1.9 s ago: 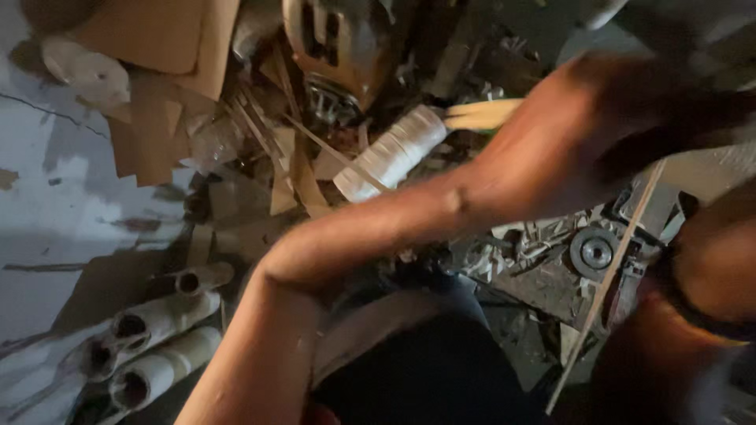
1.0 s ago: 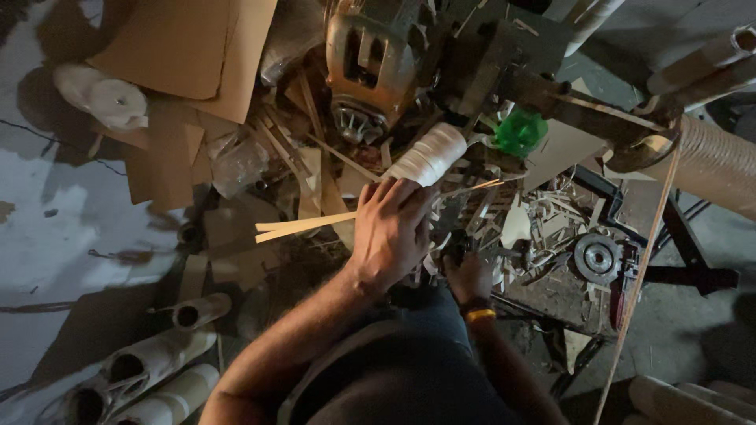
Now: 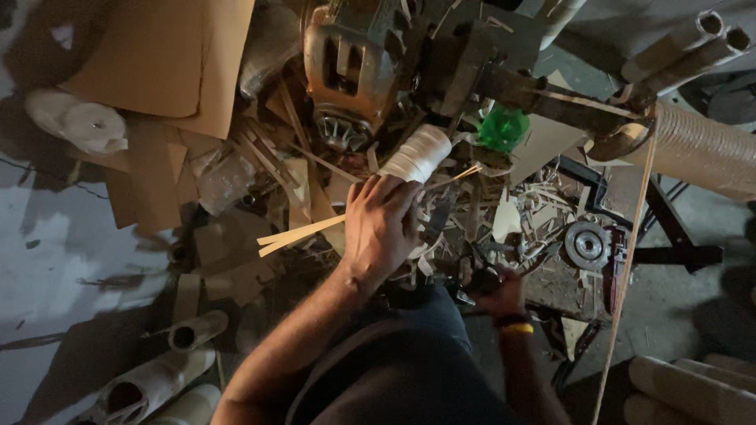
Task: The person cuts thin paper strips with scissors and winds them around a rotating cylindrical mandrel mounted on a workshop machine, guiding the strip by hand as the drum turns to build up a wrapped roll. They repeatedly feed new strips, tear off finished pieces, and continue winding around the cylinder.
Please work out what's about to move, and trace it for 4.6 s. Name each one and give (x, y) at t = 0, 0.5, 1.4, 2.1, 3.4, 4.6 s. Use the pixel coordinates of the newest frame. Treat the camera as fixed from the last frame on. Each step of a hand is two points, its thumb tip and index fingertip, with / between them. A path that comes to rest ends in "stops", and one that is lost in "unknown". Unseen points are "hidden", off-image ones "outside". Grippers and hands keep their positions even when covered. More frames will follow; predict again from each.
thin tan paper strips: (347, 218) (347, 199) (374, 213) (378, 212) (469, 194) (356, 206)
large black-handled scissors: (478, 266) (496, 264) (492, 250) (497, 244) hidden (470, 241)
left hand: (414, 206)/(420, 183) (417, 184)/(419, 169) (447, 216)/(456, 195) (448, 218)/(458, 197) (458, 305)/(485, 307) (349, 214)/(349, 214)
right hand: (496, 256)/(480, 256) (502, 307)/(472, 305) (491, 330)/(466, 295) (501, 328)/(466, 279) (484, 214)/(453, 207) (472, 159)/(492, 126)

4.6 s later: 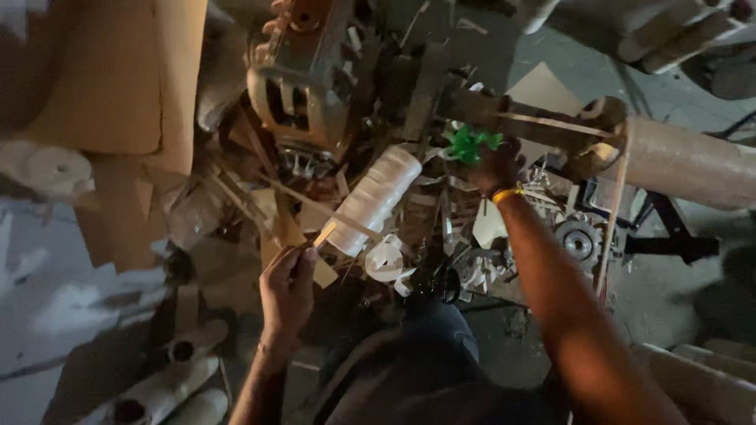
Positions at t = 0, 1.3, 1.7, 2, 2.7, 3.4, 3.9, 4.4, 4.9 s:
thin tan paper strips: (319, 241) (441, 309) (450, 365) (446, 406) (396, 417) (400, 391) (474, 359) (497, 379) (510, 393)
left hand: (310, 251)/(312, 248) (416, 317)/(420, 318) (417, 365)/(430, 354) (432, 401)/(433, 391) outside/(472, 418) (450, 382)/(465, 370) (413, 305)/(405, 292) (383, 242)/(380, 235) (396, 250)/(395, 240)
right hand: (448, 170)/(467, 135) (457, 322)/(472, 309) (465, 378)/(468, 379) (476, 412)/(472, 410) (506, 403)/(499, 396) (494, 377)/(492, 360) (531, 359)/(529, 357) (554, 377)/(547, 370) (571, 389)/(557, 381)

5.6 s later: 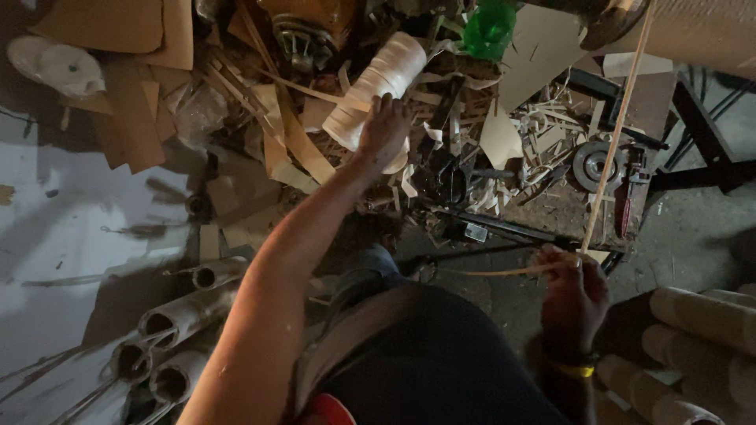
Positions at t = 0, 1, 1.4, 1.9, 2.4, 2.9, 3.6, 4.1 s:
thin tan paper strips: (526, 270) (514, 259) (508, 268) hidden hidden hidden hidden hidden
large black-handled scissors: (452, 156) (452, 156) (452, 156) (452, 156) (452, 156) (450, 151) (481, 201) (419, 210)
white paper tape strip: hidden hidden hidden (381, 117) (383, 101) (329, 86) (280, 219) (287, 231)
left hand: (404, 122)/(405, 96) (396, 170)/(392, 155) (382, 155)/(381, 136) (386, 93)/(385, 84) (393, 52)/(388, 48) (337, 71)/(341, 37) (231, 269)/(227, 269) (245, 275)/(244, 272)
right hand: (571, 260)/(559, 259) (544, 243)/(532, 241) (538, 236)/(525, 236) (499, 214)/(487, 218) (455, 188)/(469, 181) (425, 179)/(447, 170) (487, 207)/(473, 222) (441, 220)/(433, 235)

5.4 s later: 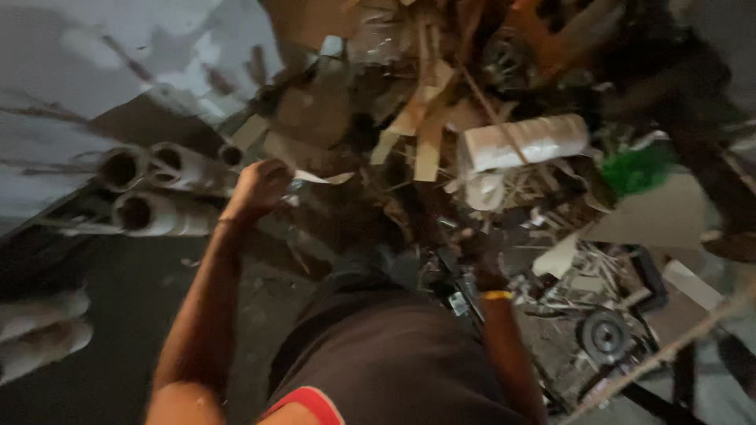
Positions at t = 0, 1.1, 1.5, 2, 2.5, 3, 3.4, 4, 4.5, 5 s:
thin tan paper strips: hidden (452, 281) (475, 278) (656, 273) (604, 237) (652, 253) (643, 261) (612, 290) (687, 234) (649, 257)
large black-handled scissors: (463, 234) (551, 235) stops
white paper tape strip: (313, 178) (444, 204) (484, 233) (577, 240) (586, 216) (622, 202) (639, 186) (558, 195) (489, 211) (500, 202)
left hand: (291, 173)/(288, 173) (443, 234)/(447, 226) (454, 263)/(450, 256) (436, 261)/(439, 257) (571, 211)/(572, 217) (629, 200)/(629, 206) (670, 185)/(663, 188) (578, 171)/(573, 173) (487, 176)/(486, 182) (504, 163)/(504, 167)
right hand: (481, 222)/(463, 236) (480, 208)/(470, 212) (533, 204)/(537, 206) (740, 221)/outside (582, 221)/(621, 208) (624, 220)/(675, 217) (719, 245)/(717, 229) (668, 194)/(654, 197) (644, 166)/(639, 172) (646, 182)/(642, 189)

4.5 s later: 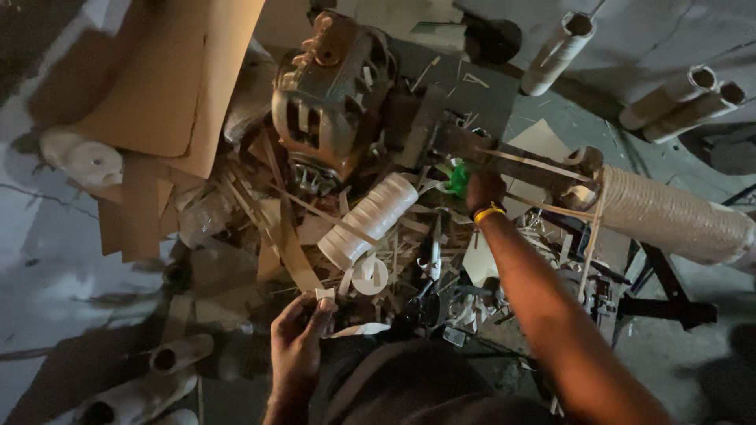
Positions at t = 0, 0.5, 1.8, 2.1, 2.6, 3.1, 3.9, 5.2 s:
thin tan paper strips: (537, 205) (524, 242) (575, 230) (546, 252) (551, 259) (564, 255) (560, 319) hidden
white paper tape strip: (348, 329) (350, 318) (407, 298) (449, 311) (459, 312) (485, 311) (477, 296) (709, 271)
left hand: (326, 304)/(332, 305) (331, 286)/(338, 284) (412, 267)/(408, 266) (516, 261)/(523, 251) (542, 258)/(533, 247) (544, 252)/(553, 246) (536, 235)/(533, 229) (503, 293)/(508, 252)
right hand: (472, 174)/(473, 178) (479, 187)/(482, 192) (586, 239)/(554, 235) (568, 251)/(539, 239) (567, 249)/(535, 263) (580, 260)/(563, 256) (582, 249)/(554, 263) outside

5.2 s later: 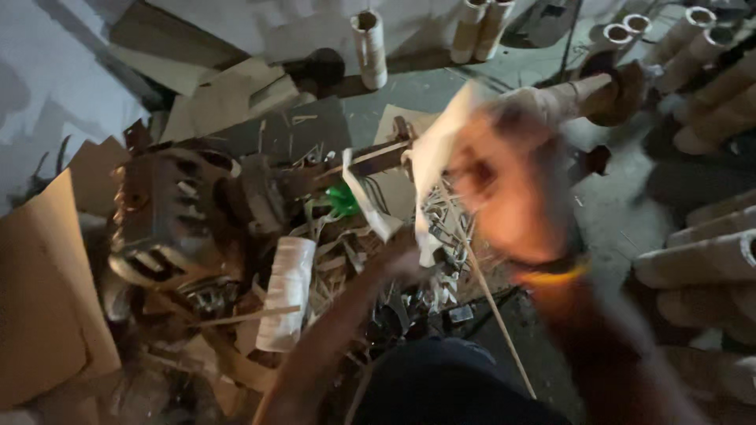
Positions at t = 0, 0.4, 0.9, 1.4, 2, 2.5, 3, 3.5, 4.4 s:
thin tan paper strips: hidden (510, 270) (426, 234) (426, 279) (425, 211) (420, 218) (423, 232) (420, 213) (473, 267)
white paper tape strip: (425, 189) (467, 208) (428, 256) (413, 225) (425, 238) (420, 242) (422, 245) (430, 227) (516, 138)
left hand: (431, 265)/(413, 230) (400, 266)/(393, 256) (413, 210)/(411, 212) (421, 205)/(418, 207) (418, 219)/(418, 213) (413, 222)/(411, 212) (413, 228)/(412, 227) (421, 216)/(416, 213) (442, 184)/(442, 186)
right hand: (477, 143)/(466, 140) (497, 217)/(496, 202) (430, 214)/(424, 221) (431, 220)/(426, 214) (434, 215)/(427, 183) (420, 215)/(419, 216) (430, 231)/(431, 242) (454, 217)/(445, 197) (561, 97)/(547, 83)

